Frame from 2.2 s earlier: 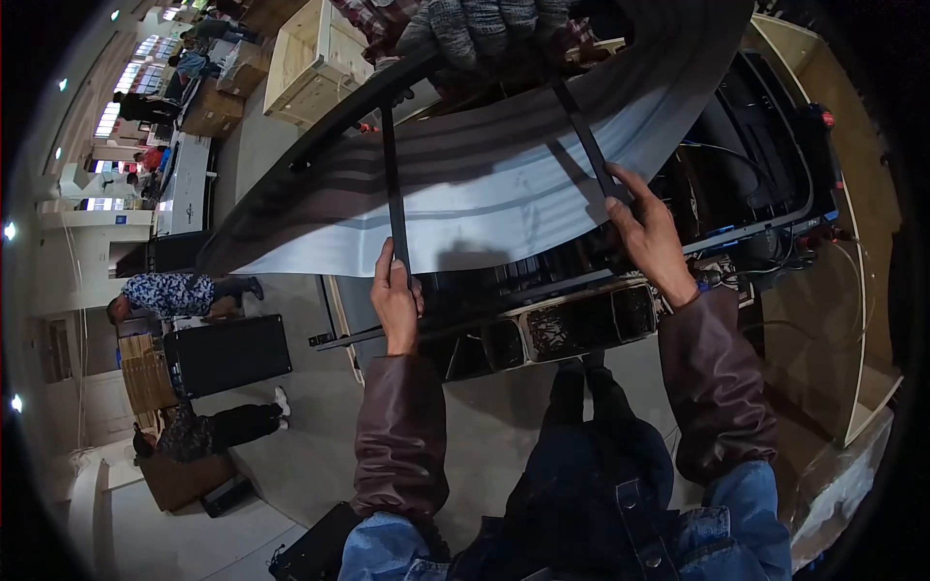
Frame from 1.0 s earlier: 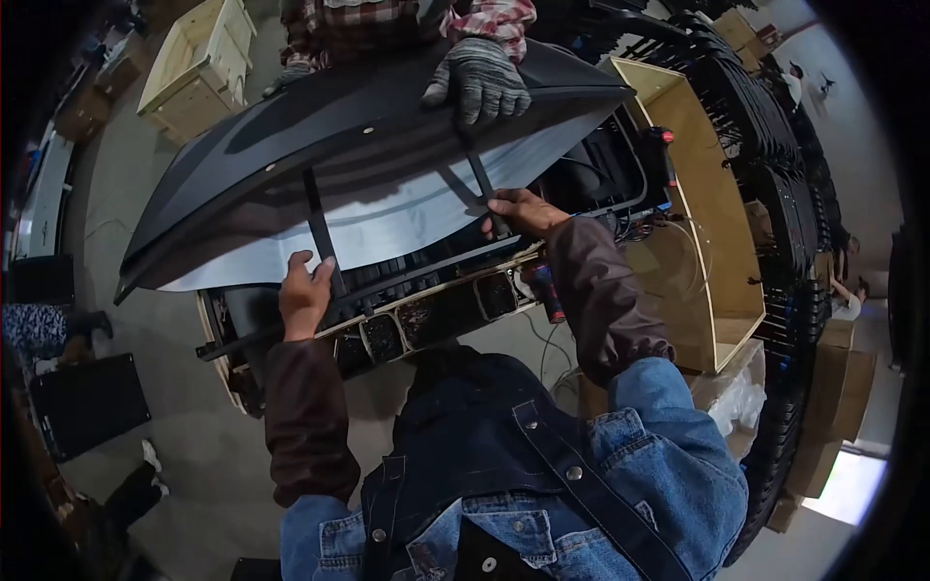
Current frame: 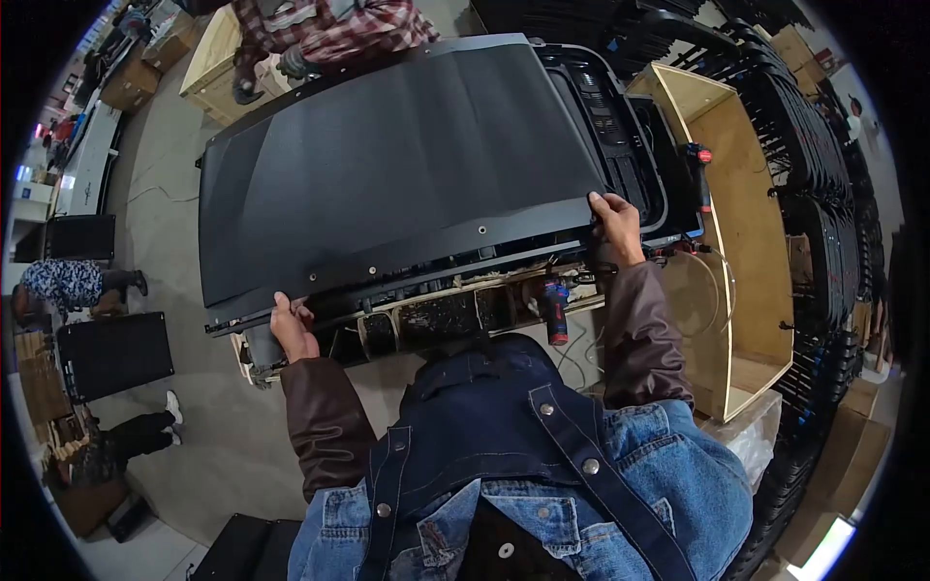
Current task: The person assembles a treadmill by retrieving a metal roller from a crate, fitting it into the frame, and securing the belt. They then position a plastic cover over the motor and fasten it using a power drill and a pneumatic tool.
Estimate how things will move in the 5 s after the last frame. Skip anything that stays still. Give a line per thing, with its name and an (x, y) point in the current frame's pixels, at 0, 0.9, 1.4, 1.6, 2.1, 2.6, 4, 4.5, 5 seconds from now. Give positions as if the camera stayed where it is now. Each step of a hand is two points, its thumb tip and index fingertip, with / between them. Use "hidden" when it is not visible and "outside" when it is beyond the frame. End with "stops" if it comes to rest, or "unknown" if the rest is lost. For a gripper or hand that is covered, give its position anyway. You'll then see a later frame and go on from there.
black pneumatic screwdriver with orange collar: hidden hidden (647, 254) (647, 254) (648, 308) (645, 361) (534, 317) (591, 287) (606, 255)
small bolt: hidden hidden hidden hidden hidden hidden hidden (505, 315) (514, 267)
left hand: (277, 293)/(290, 296) (251, 299)/(272, 292) (243, 290)/(264, 283) (239, 296)/(259, 290) (308, 344)/(322, 350) (321, 347)/(310, 344) (412, 341)/(420, 336) (493, 326)/(501, 312) (496, 265)/(510, 264)
right hand: (592, 193)/(592, 205) (588, 249)/(604, 215) (599, 285)/(614, 260) (632, 307)/(636, 302) (632, 269)/(618, 273) (649, 344)/(647, 343) (569, 282)/(565, 243) (614, 258)/(609, 232) (593, 237)/(600, 208)

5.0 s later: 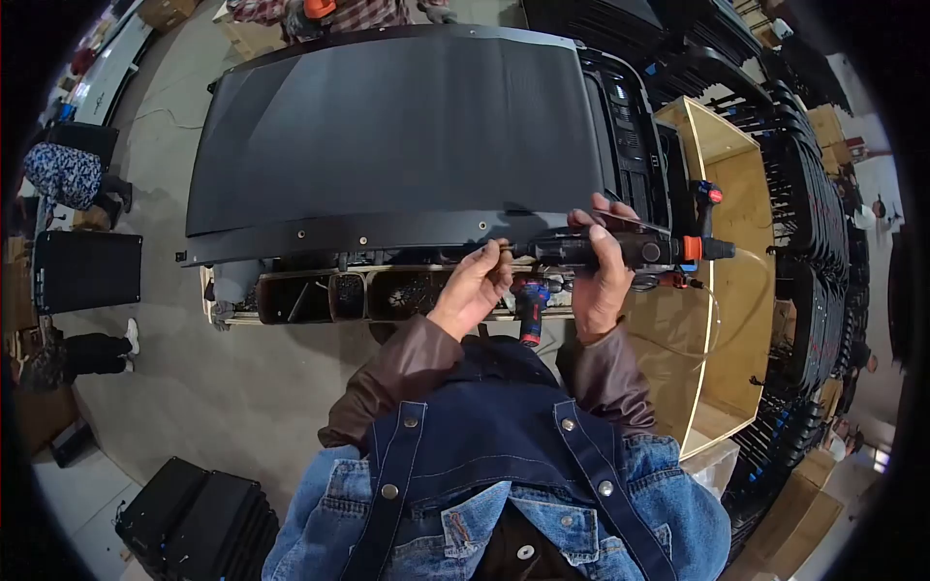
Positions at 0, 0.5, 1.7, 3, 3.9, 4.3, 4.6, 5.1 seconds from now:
black pneumatic screwdriver with orange collar: (610, 250) (497, 164) (536, 222) (536, 222) (516, 230) (518, 195) (510, 193) (500, 190)
L-shaped metal socket wrench: (298, 301) (298, 301) hidden (363, 308) (480, 286) hidden hidden hidden
left hand: (489, 242)/(504, 245) (433, 230)/(443, 240) (303, 304)/(295, 293) (371, 310)/(370, 300) (478, 234)/(494, 233) (472, 230)/(483, 224) stops
right hand: (599, 230)/(612, 204) (470, 208)/(461, 179) (353, 305)/(352, 296) (387, 298)/(379, 294) (470, 233)/(491, 194) (478, 214)/(491, 179) (472, 212)/(487, 180) (469, 207)/(483, 177)

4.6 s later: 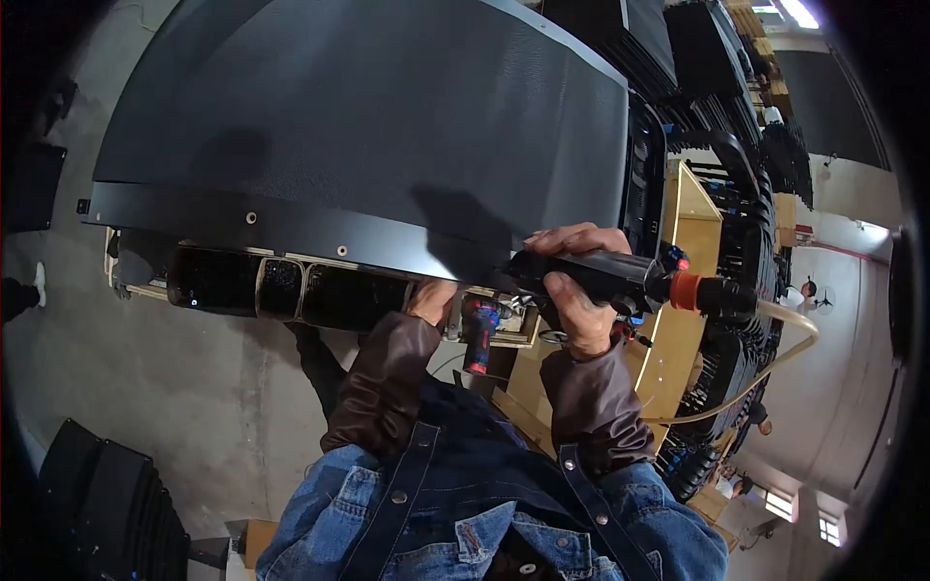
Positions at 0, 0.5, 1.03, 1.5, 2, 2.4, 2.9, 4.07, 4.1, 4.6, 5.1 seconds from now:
black pneumatic screwdriver with orange collar: (603, 279) (594, 270) (593, 271) (590, 259) (598, 265) (536, 339) (452, 400) (450, 313) (453, 311) (207, 176) (183, 190)
L-shaped metal socket wrench: hidden hidden hidden hidden hidden hidden (223, 286) (257, 388) (246, 366) (293, 324) (247, 382)
left hand: (461, 254)/(470, 246) (465, 254)/(470, 242) (471, 253)/(483, 248) (487, 275)/(495, 273) (351, 284)/(347, 288) (207, 276)/(205, 264) (215, 274)/(215, 261) (286, 340)/(282, 328) (283, 331)/(284, 319) (251, 216)/(272, 225) (250, 315)/(253, 332)
right hand: (545, 281)/(574, 246) (545, 275)/(572, 240) (540, 282)/(565, 242) (554, 249)/(577, 202) (582, 256)/(600, 207) (516, 326)/(544, 280) (420, 395)/(458, 338) (476, 276)/(483, 245) (471, 271)/(480, 239) (174, 204)/(197, 134) (170, 211)/(173, 156)

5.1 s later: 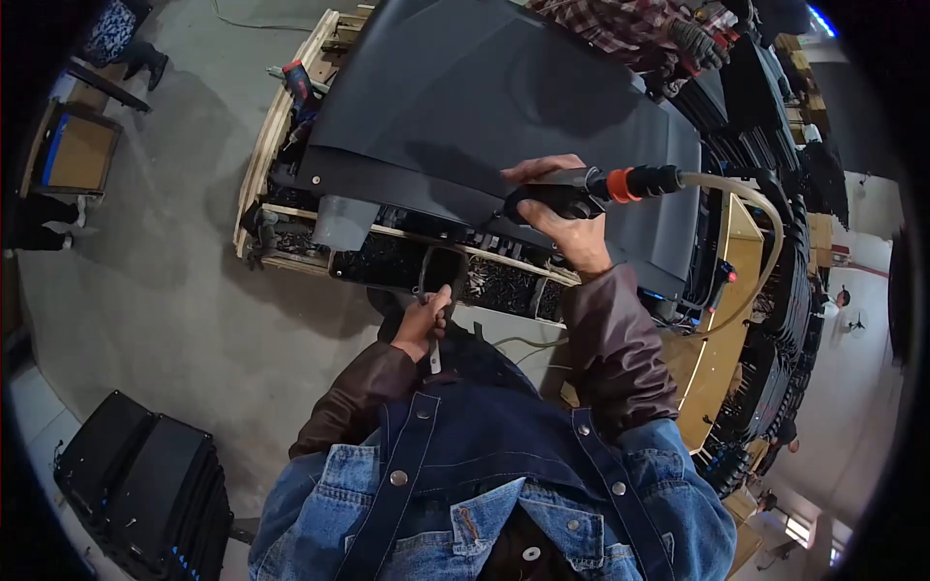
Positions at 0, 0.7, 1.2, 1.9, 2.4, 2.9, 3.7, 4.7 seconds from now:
L-shaped metal socket wrench: (434, 343) (402, 359) (401, 396) (512, 377) (533, 322) (465, 339) hidden hidden
left hand: (448, 287)/(443, 302) (389, 300)/(410, 320) (404, 338)/(410, 357) (525, 322)/(522, 318) (549, 321)/(538, 310) (508, 289)/(496, 289) (486, 229)/(492, 225) (476, 213)/(483, 202)
right hand: (525, 200)/(534, 168) (488, 269)/(500, 264) (437, 283)/(436, 281) (547, 306)/(528, 299) (561, 313)/(539, 306) (528, 287)/(519, 277) (520, 194)/(544, 160) (512, 188)/(550, 138)

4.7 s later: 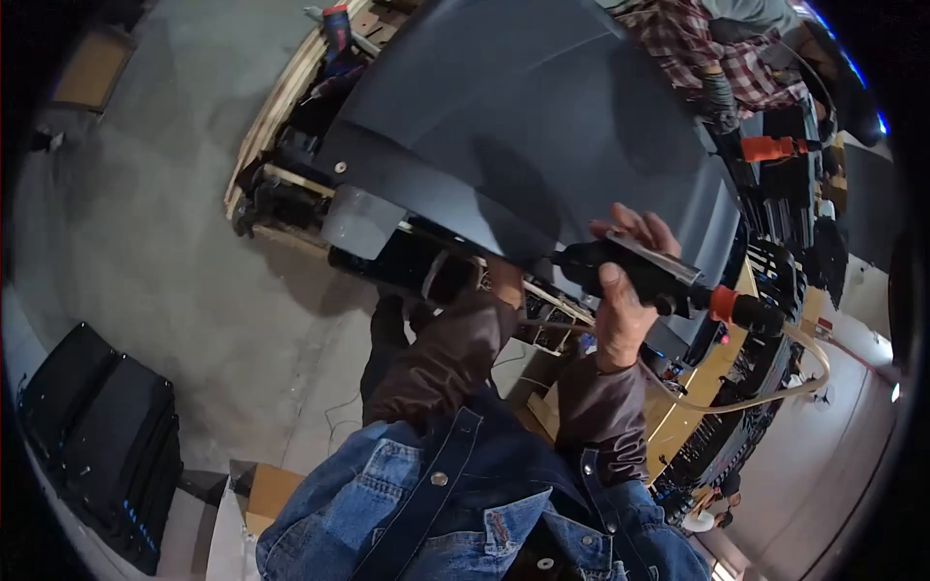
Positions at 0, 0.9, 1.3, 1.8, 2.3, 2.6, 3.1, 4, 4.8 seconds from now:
black pneumatic screwdriver with orange collar: (639, 279) (662, 320) (599, 459) (661, 395) (652, 372) (640, 358) (638, 360) hidden hidden
orange pneumatic screwdriver: hidden hidden hidden (676, 381) (676, 381) (676, 381) (672, 381) (706, 440) (714, 444)
left hand: (507, 231)/(516, 220) (427, 268)/(422, 252) (522, 245)/(525, 236) (500, 211)/(498, 215) (522, 218)/(505, 224) (501, 209)/(488, 223) (511, 231)/(504, 219) (509, 307)/(502, 294) (504, 305)/(511, 298)
right hand: (604, 271)/(648, 211) (634, 320)/(665, 292) (598, 448)/(604, 453) (664, 394)/(668, 393) (657, 375)/(665, 376) (647, 368)/(655, 364) (657, 378)/(664, 375) (719, 444)/(714, 431) (731, 454)/(738, 429)

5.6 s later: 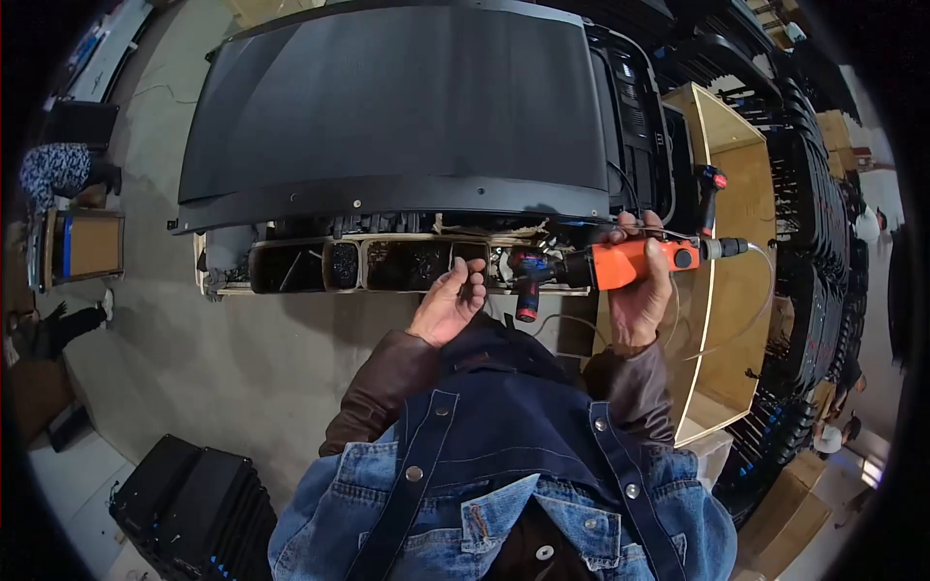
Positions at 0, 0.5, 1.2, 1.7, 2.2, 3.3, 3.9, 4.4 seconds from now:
orange pneumatic screwdriver: (632, 261) (672, 269) (704, 264) (703, 234) (692, 211) (644, 215) (692, 221) (675, 231)
small screw: hidden (553, 262) (594, 247) (606, 221) hidden hidden hidden hidden
left hand: (455, 259)/(479, 266) (535, 256)/(553, 263) (581, 237)/(592, 252) (598, 209)/(607, 224) (589, 204)/(598, 227) (583, 277)/(588, 279) (576, 246)/(585, 249) (583, 220)/(595, 230)
right hand: (653, 244)/(645, 212) (685, 257)/(682, 230) (710, 252)/(717, 234) (691, 223)/(709, 205) (673, 202)/(691, 182) (617, 209)/(626, 189) (684, 219)/(700, 200) (636, 237)/(658, 211)

